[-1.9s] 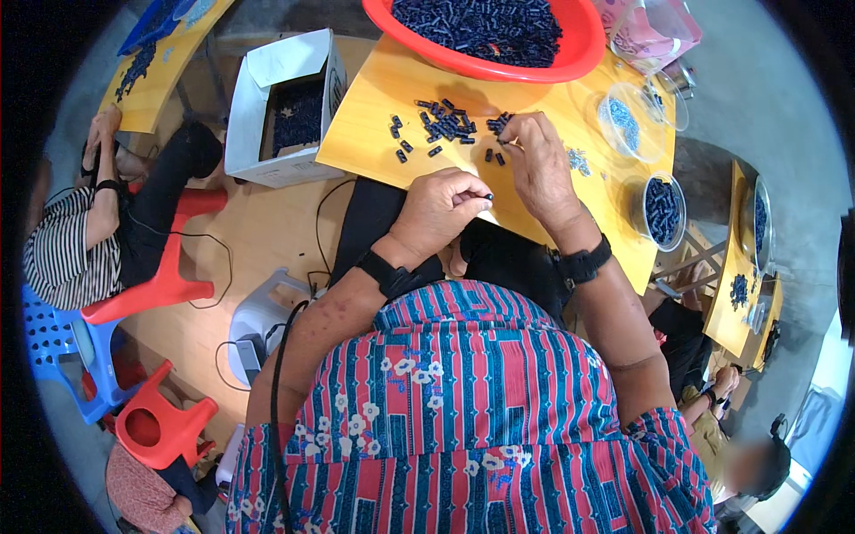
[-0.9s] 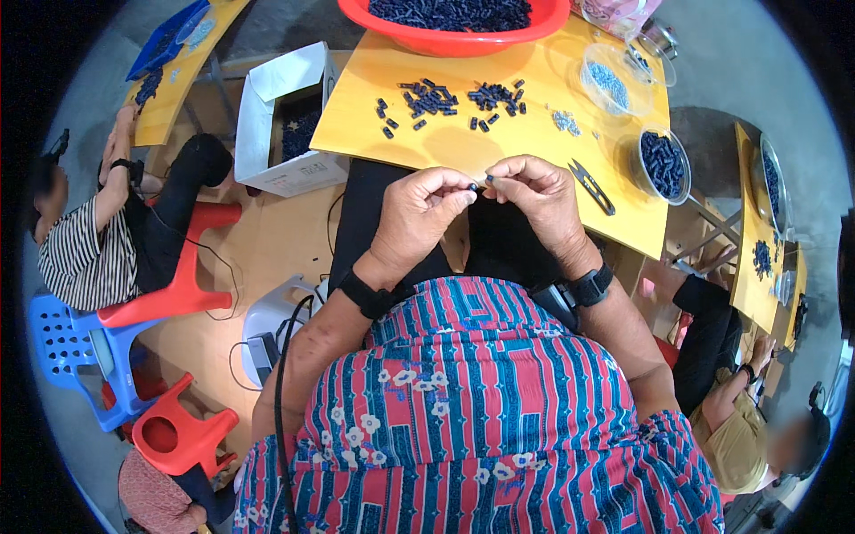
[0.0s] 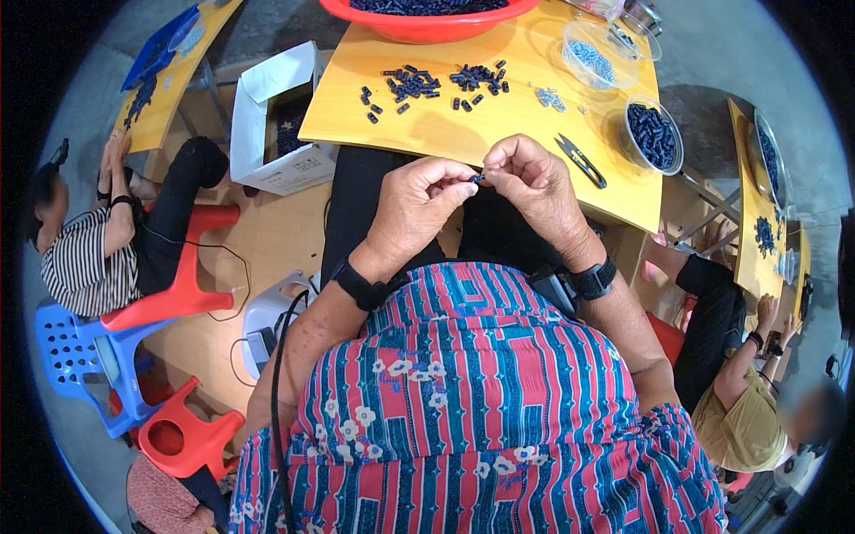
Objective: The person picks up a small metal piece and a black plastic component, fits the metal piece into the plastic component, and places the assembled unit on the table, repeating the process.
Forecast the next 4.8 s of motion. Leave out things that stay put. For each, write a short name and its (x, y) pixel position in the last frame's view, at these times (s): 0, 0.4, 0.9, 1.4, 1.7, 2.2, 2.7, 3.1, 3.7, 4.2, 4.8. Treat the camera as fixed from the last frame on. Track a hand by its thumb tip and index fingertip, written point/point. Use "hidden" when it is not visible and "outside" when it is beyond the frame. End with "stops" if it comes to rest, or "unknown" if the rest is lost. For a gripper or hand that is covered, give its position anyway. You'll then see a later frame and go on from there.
small black plastic cap: (476, 179) (476, 182) (474, 180) (479, 155) (483, 148) (482, 143) (483, 146) (480, 148) stops
black plastic tube component: (486, 180) (482, 176) (477, 171) (484, 154) (487, 146) (487, 139) (486, 142) (485, 146) stops
left hand: (466, 190)/(469, 180) (466, 190)/(469, 182) (469, 187)/(468, 177) (472, 163)/(471, 157) (474, 155)/(474, 148) (475, 149)/(474, 143) (477, 153)/(475, 147) (475, 155)/(473, 150) stops
right hand: (488, 175)/(489, 165) (488, 175)/(488, 165) (482, 178)/(478, 164) (492, 156)/(483, 147) (497, 150)/(486, 140) (495, 142)/(485, 134) (494, 142)/(486, 140) (494, 144)/(485, 142) (487, 145)/(480, 142) stops

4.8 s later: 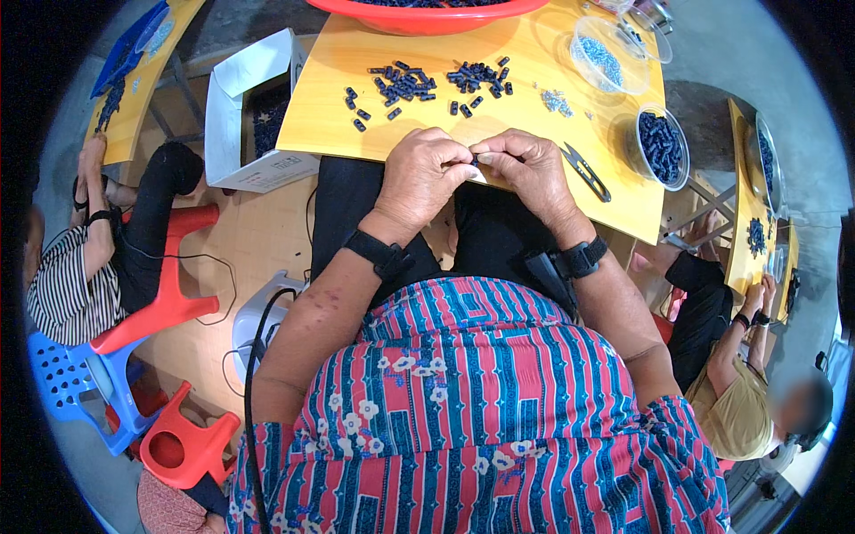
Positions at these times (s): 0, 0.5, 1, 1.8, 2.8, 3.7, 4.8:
left hand: (468, 171)/(464, 161) (474, 169)/(469, 160) (476, 167)/(470, 159) (479, 168)/(472, 162) (467, 188)/(458, 154) (457, 174)/(452, 144) (459, 169)/(464, 175)
right hand: (482, 156)/(477, 153) (489, 162)/(484, 158) (494, 160)/(484, 156) (506, 123)/(492, 115) (417, 215)/(394, 151) (413, 228)/(393, 153) (470, 180)/(466, 162)

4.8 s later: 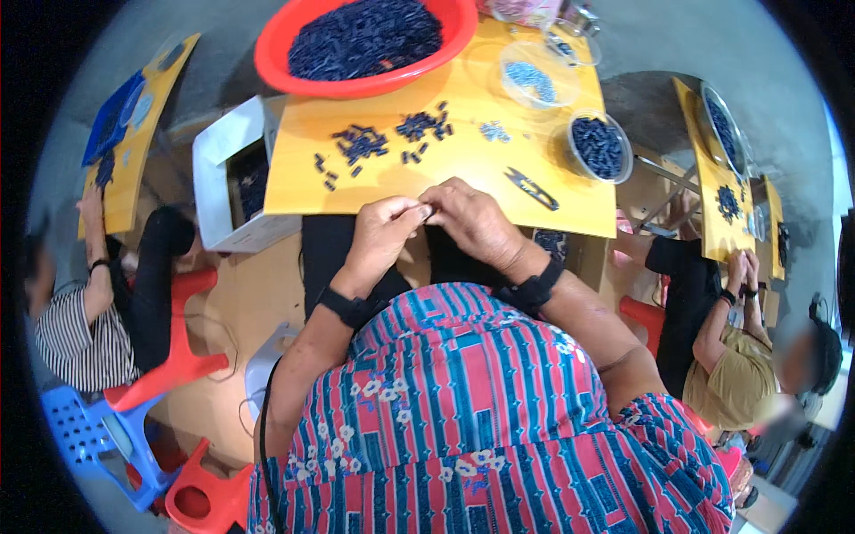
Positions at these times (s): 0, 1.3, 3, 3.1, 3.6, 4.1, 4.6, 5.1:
small black plastic cap: hidden hidden (414, 197) (414, 197) (421, 204) (421, 213) (420, 222) (419, 208)
black plastic tube component: (422, 148) (422, 148) (416, 200) (416, 200) (421, 204) (421, 214) (421, 217) (415, 196)
left hand: (422, 211)/(427, 215) (418, 218)/(421, 213) (412, 205)/(416, 197) (412, 205)/(416, 197) (414, 210)/(422, 207) (417, 215)/(426, 216) (420, 231)/(424, 226) (416, 218)/(419, 211)
right hand: (431, 219)/(425, 205) (444, 157)/(437, 149) (426, 207)/(425, 198) (426, 207)/(425, 198) (425, 213)/(416, 196) (426, 219)/(418, 206) (426, 222)/(420, 211) (433, 165)/(427, 147)

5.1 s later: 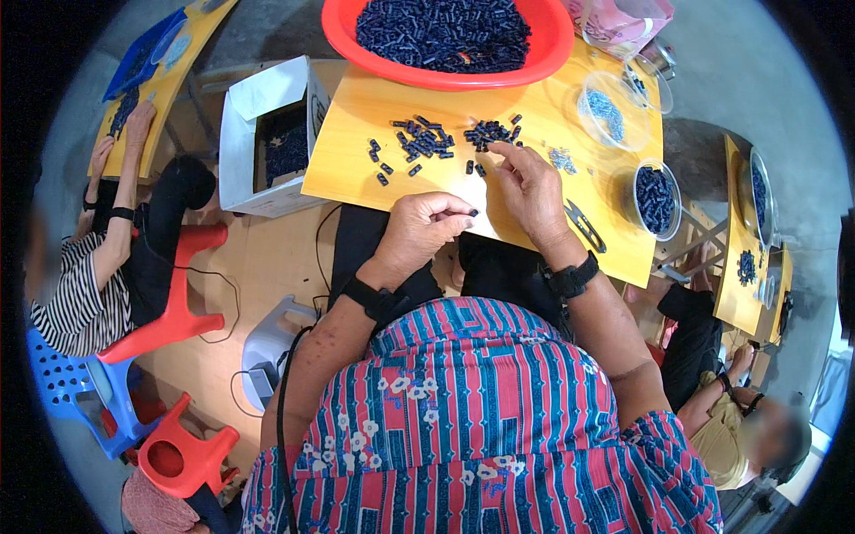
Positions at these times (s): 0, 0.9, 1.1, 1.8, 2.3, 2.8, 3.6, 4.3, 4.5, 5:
black plastic tube component: (477, 204) (473, 165) stops
black plastic tube component: hidden hidden hidden hidden hidden hidden hidden (505, 176) (503, 192) (493, 203)
right hand: (496, 171)/(494, 152) (491, 173)/(482, 163) (497, 162)/(488, 150) (520, 176)/(515, 171) (506, 164)/(506, 163) (492, 158)/(484, 149) (494, 158)/(495, 155) (508, 178)/(498, 168) (507, 195)/(498, 183) (499, 204)/(488, 192)

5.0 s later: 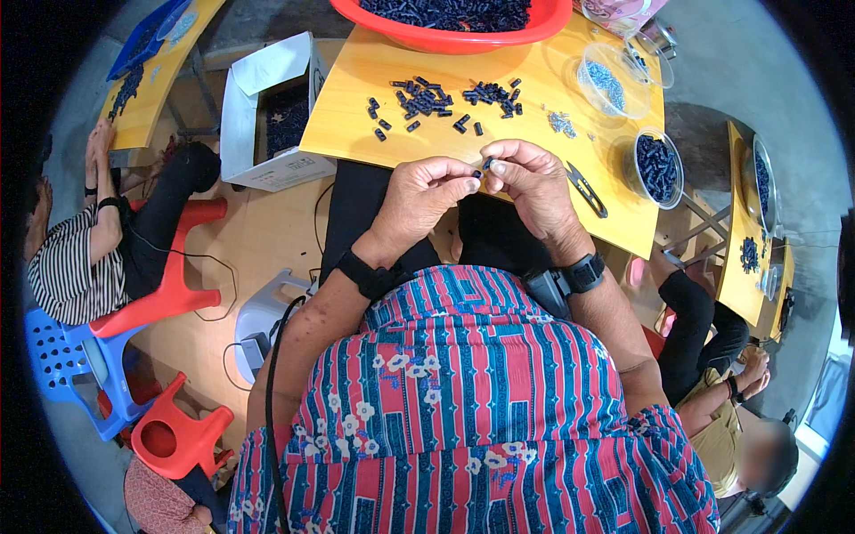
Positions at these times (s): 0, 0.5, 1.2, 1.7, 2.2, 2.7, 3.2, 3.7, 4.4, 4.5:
small black plastic cap: (476, 174) (475, 174) (467, 176) (472, 180) (471, 181) (472, 180) (471, 180) (481, 187) (475, 192) (475, 192)
black plastic tube component: (488, 163) (481, 166) (513, 156) hidden hidden hidden hidden hidden hidden hidden
tiny metal piece: hidden hidden hidden hidden hidden hidden hidden (512, 165) (474, 186) (474, 186)
left hand: (472, 183)/(475, 178) (470, 183)/(475, 178) (462, 183)/(469, 180) (467, 188)/(472, 184) (467, 189)/(473, 184) (467, 189)/(472, 184) (466, 189)/(472, 183) (475, 195)/(481, 191) (470, 201)/(474, 198) (470, 200)/(473, 200)
right hand: (493, 164)/(482, 152) (487, 164)/(475, 156) (517, 158)/(507, 148) (580, 147)/(580, 143) (565, 138)/(563, 138) (566, 145)/(565, 141) (557, 143)/(558, 139) (520, 168)/(514, 165) (486, 186)/(482, 184) (485, 187)/(483, 184)

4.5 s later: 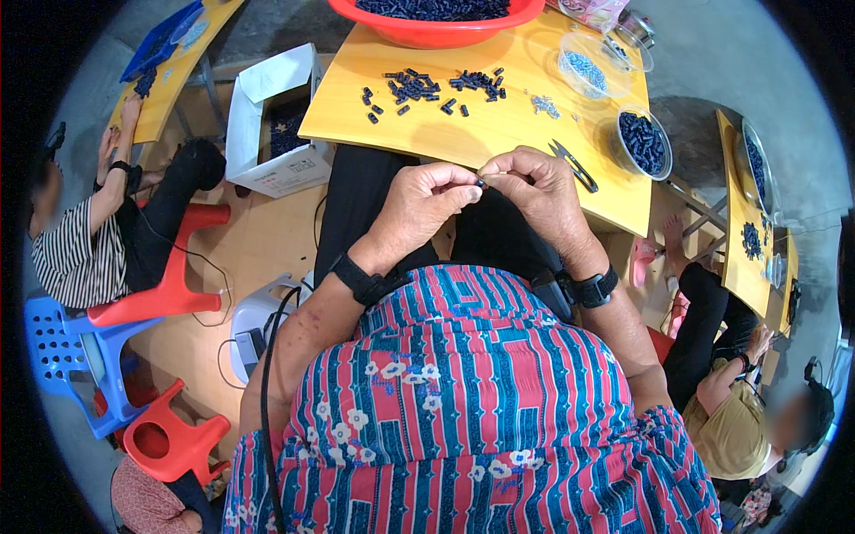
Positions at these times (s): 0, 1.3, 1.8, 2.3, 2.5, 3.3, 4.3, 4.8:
small black plastic cap: (480, 183) (478, 194) (482, 218) (483, 225) (484, 222) (475, 192) stops
left hand: (474, 192)/(478, 191) (472, 201)/(478, 198) (476, 226)/(479, 223) (475, 234)/(479, 229) (476, 232)/(480, 225) (470, 202)/(475, 197) stops

